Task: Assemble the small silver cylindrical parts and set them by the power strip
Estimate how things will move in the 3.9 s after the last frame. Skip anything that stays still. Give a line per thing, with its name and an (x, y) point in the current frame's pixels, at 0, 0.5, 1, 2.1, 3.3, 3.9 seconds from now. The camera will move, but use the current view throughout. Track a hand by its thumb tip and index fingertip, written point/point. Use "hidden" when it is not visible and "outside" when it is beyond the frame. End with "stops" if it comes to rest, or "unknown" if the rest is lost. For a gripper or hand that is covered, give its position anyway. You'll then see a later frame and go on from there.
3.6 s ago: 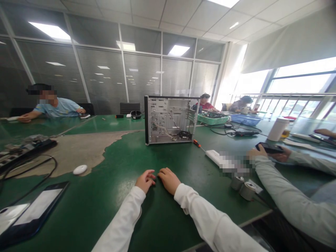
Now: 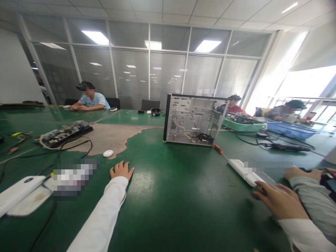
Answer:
small silver cylinder: (261, 191) (170, 173) (166, 170) (167, 169) stops
right hand: (256, 192)/(255, 184) (169, 179)/(167, 164) (175, 175)/(172, 160) (175, 175)/(170, 165) (170, 171)/(170, 160) (169, 171)/(167, 163)

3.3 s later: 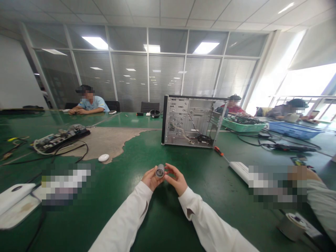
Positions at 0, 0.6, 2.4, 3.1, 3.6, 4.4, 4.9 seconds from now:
small silver cylinder: (160, 172) (162, 172) (170, 170) (167, 175) (164, 177) (167, 178) (161, 173)
left hand: (158, 167)/(161, 167) (159, 167)/(163, 170) (162, 171)/(161, 170) (169, 175)/(170, 168) (169, 181)/(167, 172) (170, 187)/(169, 175) (162, 177)/(161, 168)
right hand: (165, 177)/(166, 165) (165, 177)/(164, 168) (174, 166)/(171, 172) (169, 174)/(168, 183) (174, 169)/(173, 173) (169, 174)/(167, 174) (179, 179)/(174, 175)

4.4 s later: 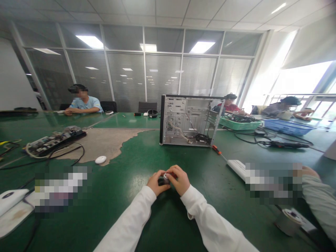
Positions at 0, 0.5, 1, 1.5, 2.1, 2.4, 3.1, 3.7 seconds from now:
small silver cylinder: (166, 178) (160, 174) (160, 174) (163, 175) (207, 209) (290, 239) (293, 220) (290, 222)
left hand: (169, 187)/(168, 175) (161, 177)/(159, 169) (160, 179)/(159, 170) (160, 182)/(162, 170) (165, 184)/(169, 179) (166, 184)/(169, 179) stops
right hand: (168, 175)/(166, 174) (178, 179)/(173, 175) (187, 173)/(181, 170) (180, 175)/(175, 167) (207, 215)/(202, 198) (279, 243)/(287, 223) (279, 215)/(298, 207) (175, 179)/(169, 179)

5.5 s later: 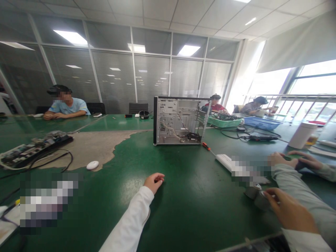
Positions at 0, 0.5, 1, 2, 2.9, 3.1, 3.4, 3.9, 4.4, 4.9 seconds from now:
small silver cylinder: (264, 200) (254, 188) (241, 179) (163, 168) (168, 168) (168, 167) (168, 169) (168, 168) (166, 168) (168, 165)
left hand: (161, 182)/(165, 177) (161, 182)/(164, 177) (161, 182)/(164, 177) (162, 175)/(161, 170) (169, 173)/(168, 171) (167, 170)/(167, 171) (166, 168)/(166, 169) (165, 166)/(166, 164) (162, 165)/(165, 164) (167, 171)/(166, 163)
right hand: (266, 195)/(268, 194) (253, 187)/(253, 178) (239, 176)/(236, 173) (163, 171)/(160, 162) (167, 169)/(168, 162) (168, 167)/(169, 163) (170, 165)/(170, 164) (172, 163)/(171, 164) (169, 166)/(168, 167) (170, 164)/(168, 168)

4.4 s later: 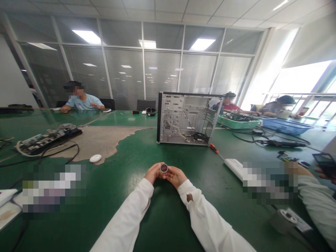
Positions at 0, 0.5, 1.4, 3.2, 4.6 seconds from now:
left hand: (161, 165)/(165, 164) (166, 172)/(167, 163) (169, 173)/(166, 164) (166, 171)/(160, 164) (165, 177)/(167, 167)

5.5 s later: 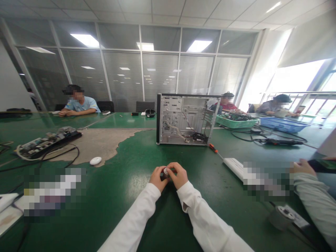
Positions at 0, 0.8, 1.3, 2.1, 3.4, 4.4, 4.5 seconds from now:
small silver cylinder: (166, 173) (162, 171) (162, 171) (162, 171) (258, 233) (293, 225) (293, 225)
left hand: (168, 179)/(168, 169) (164, 176)/(162, 168) (164, 176)/(162, 168) (164, 176)/(163, 167) (170, 183)/(172, 173) (161, 176)/(165, 169) (161, 175)/(165, 169)
right hand: (168, 170)/(167, 170) (173, 174)/(172, 173) (184, 164)/(185, 162) (183, 165)/(184, 163) (250, 236)/(259, 214) (245, 211)/(242, 196) (210, 202)/(203, 189)

